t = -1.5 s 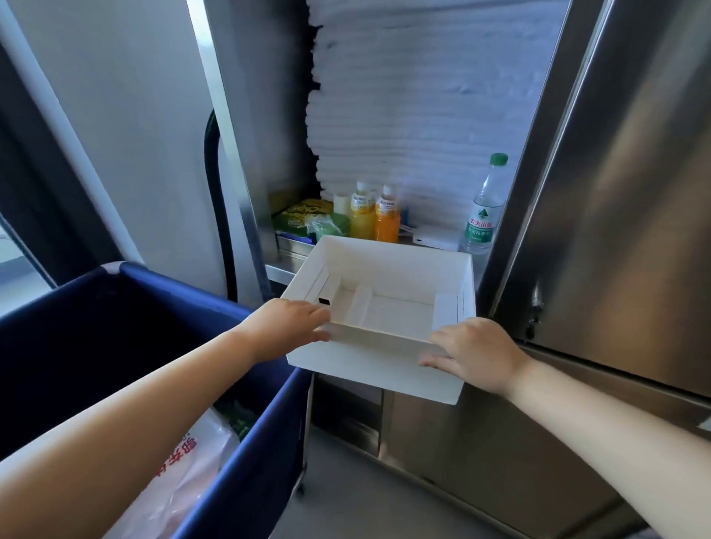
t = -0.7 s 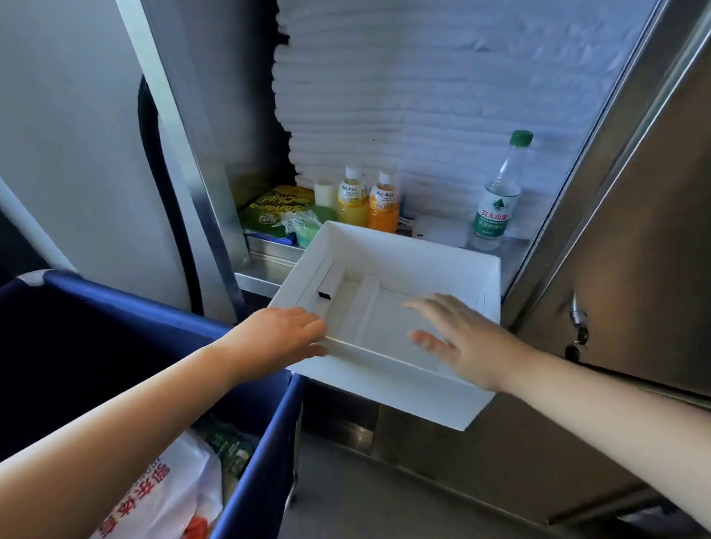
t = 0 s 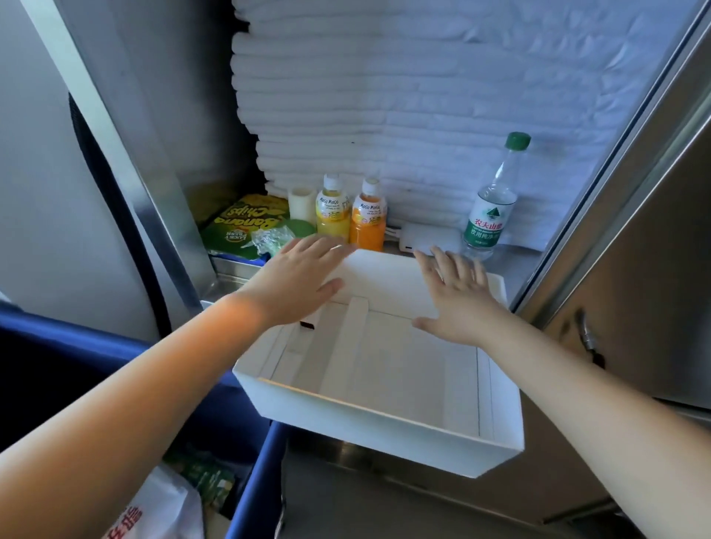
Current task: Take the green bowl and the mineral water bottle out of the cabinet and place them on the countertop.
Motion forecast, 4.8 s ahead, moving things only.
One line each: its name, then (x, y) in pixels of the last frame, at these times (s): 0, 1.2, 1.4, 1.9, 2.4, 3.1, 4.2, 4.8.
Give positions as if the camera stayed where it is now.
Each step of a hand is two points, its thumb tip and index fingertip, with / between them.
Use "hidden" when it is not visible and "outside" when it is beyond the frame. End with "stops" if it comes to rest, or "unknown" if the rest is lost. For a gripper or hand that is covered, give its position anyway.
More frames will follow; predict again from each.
green banana chips bag: (244, 223) (244, 223) (244, 223) (244, 223) (244, 223) (253, 219) (243, 214) (249, 159)
left hand: (346, 276)/(355, 239) (323, 266)/(341, 233) (326, 263)/(342, 229) (326, 267)/(343, 232) (310, 230)/(319, 213) (283, 223)/(241, 199) (285, 220)/(242, 186) (278, 166)/(235, 126)
right hand: (409, 316)/(419, 245) (418, 287)/(399, 271) (408, 274)/(398, 268) (351, 224)/(348, 194) (342, 216)/(332, 177) (340, 212)/(331, 179) stops

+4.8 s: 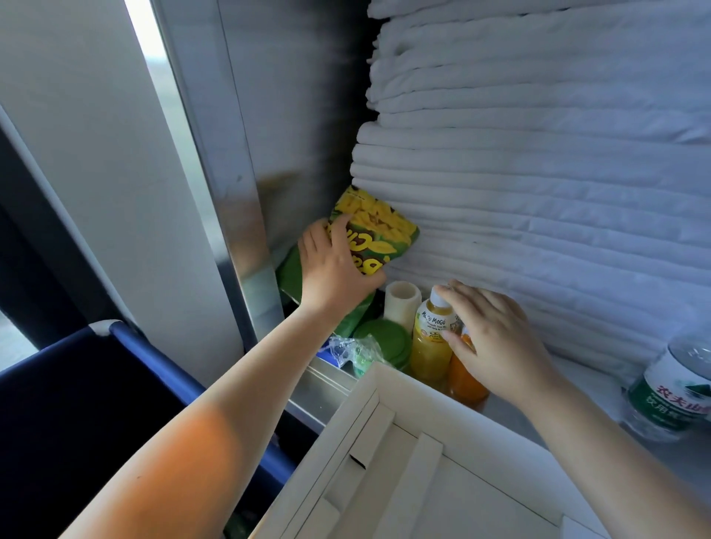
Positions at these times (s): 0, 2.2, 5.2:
green banana chips bag: (350, 253) outside hidden
left hand: (380, 265)/(342, 218) outside/(477, 522) unknown
right hand: (444, 334)/(440, 292) (471, 483)/(478, 468) unknown

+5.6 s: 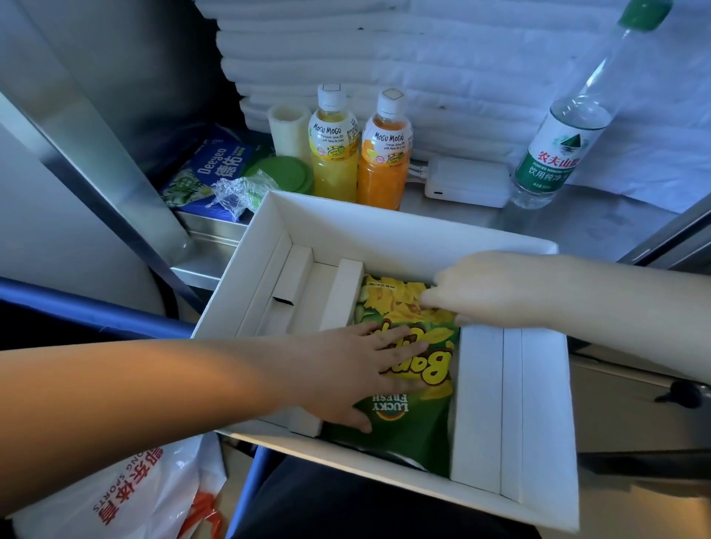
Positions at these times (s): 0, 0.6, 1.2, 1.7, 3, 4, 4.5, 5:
green banana chips bag: (398, 372) (398, 371) (396, 352) stops
blue Deeyeo wipes pack: (217, 171) (217, 171) (217, 171) (217, 171) (223, 154) outside (379, 208) (391, 335)
left hand: (376, 420)/(431, 375) (365, 391)/(407, 297) (347, 250)/(356, 192) (314, 197)/(315, 154) (261, 165)/(214, 136) (318, 75)/outside (415, 257)/(371, 141) (433, 351)/(398, 250)

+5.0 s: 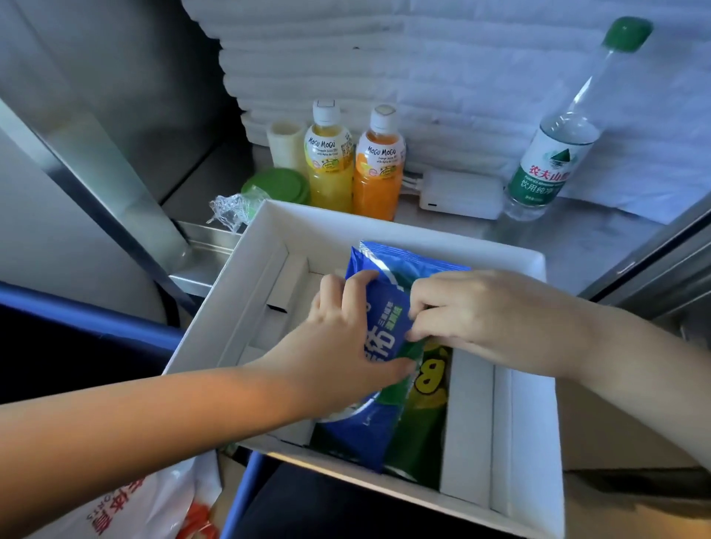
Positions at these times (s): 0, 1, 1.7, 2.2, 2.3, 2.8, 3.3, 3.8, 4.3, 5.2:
blue Deeyeo wipes pack: (378, 345) (389, 381) (385, 382) (387, 351) stops
orange Mogu Mogu bottle: (379, 166) (379, 166) (379, 166) (379, 166) (379, 166) (379, 166) (379, 166) (379, 166) (378, 162) (502, 182)
left hand: (419, 360)/(388, 260) (385, 439)/(438, 397) (379, 424)/(410, 318) (387, 380)/(409, 291) (388, 319)/(403, 254) (333, 256)/(350, 203) (326, 234)/(341, 184) (341, 150)/(352, 93) (394, 132)/(398, 101) (528, 148)/(539, 120)
right hand: (418, 347)/(410, 341) (437, 355)/(446, 359) (439, 366)/(411, 318) (412, 324)/(392, 311) (420, 281)/(400, 265) (412, 270)/(378, 212) (395, 257)/(362, 202) (398, 254)/(367, 198) (398, 251)/(365, 198) (399, 248)/(371, 196)

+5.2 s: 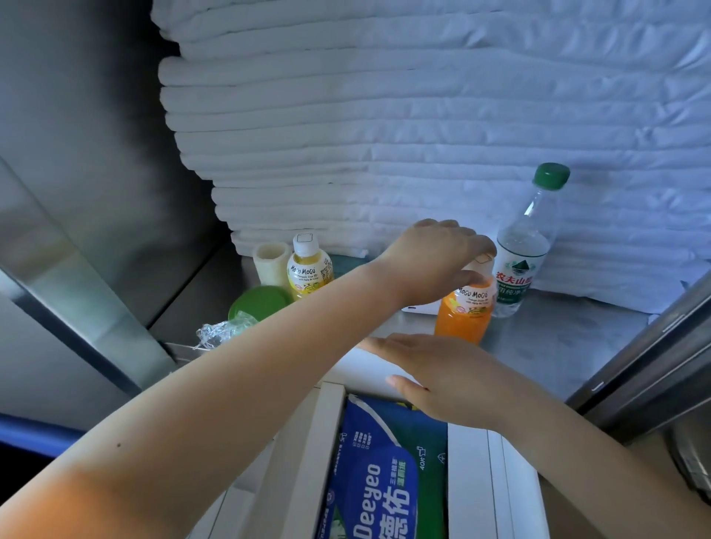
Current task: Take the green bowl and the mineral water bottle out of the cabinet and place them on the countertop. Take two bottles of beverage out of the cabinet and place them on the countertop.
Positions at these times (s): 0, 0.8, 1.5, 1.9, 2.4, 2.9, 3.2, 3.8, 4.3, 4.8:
yellow Mogu Mogu bottle: (310, 270) (313, 286) (292, 249) (194, 241) (191, 282) (186, 273) stops
white lint roll: (272, 264) (272, 264) (272, 264) (272, 264) (272, 264) (272, 264) (280, 270) (241, 271) (234, 258) (234, 258)
small blue bottle: hidden (370, 263) (370, 263) (370, 263) (370, 263) (370, 263) (370, 263) (370, 263) (362, 276) (363, 268)
left hand: (486, 268)/(492, 241) (330, 258)/(335, 237) (284, 209)/(296, 185) (187, 190)/(201, 167) (174, 240)/(187, 222) (247, 248)/(250, 213) (281, 265)/(294, 226) (228, 249)/(236, 241) (272, 252)/(287, 236) (288, 266)/(299, 259)
right hand: (380, 371)/(348, 327) (380, 376)/(344, 328) (379, 377)/(345, 329) (376, 382)/(342, 333) (375, 386)/(341, 335) (357, 367)/(327, 326) (321, 287)/(313, 256) (333, 311)/(326, 276) (384, 269)/(370, 247) (388, 266)/(371, 252)

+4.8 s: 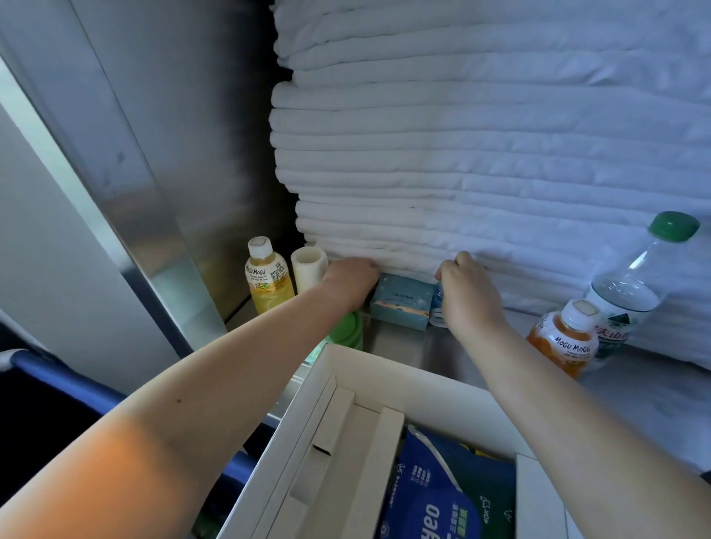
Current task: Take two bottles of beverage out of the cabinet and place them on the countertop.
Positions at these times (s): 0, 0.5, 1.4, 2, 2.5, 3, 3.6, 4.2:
small blue bottle: (439, 296) (434, 293) (424, 287) (403, 355) (350, 490) (326, 530) outside outside
pale round earbud case with clip: hidden hidden (383, 269) (322, 359) (325, 380) (336, 389) stops
left hand: (358, 282)/(368, 276) (359, 278)/(365, 267) (374, 289)/(376, 256) (324, 379)/(324, 321) (332, 401)/(323, 344) (338, 406)/(340, 353) (329, 401)/(351, 358) (329, 399)/(351, 357)
right hand: (463, 296)/(445, 280) (458, 294)/(439, 276) (427, 274)/(415, 264) (421, 310)/(411, 296) (366, 428)/(366, 416) (349, 476)/(350, 460) (330, 506)/(313, 497) (330, 503)/(313, 498)

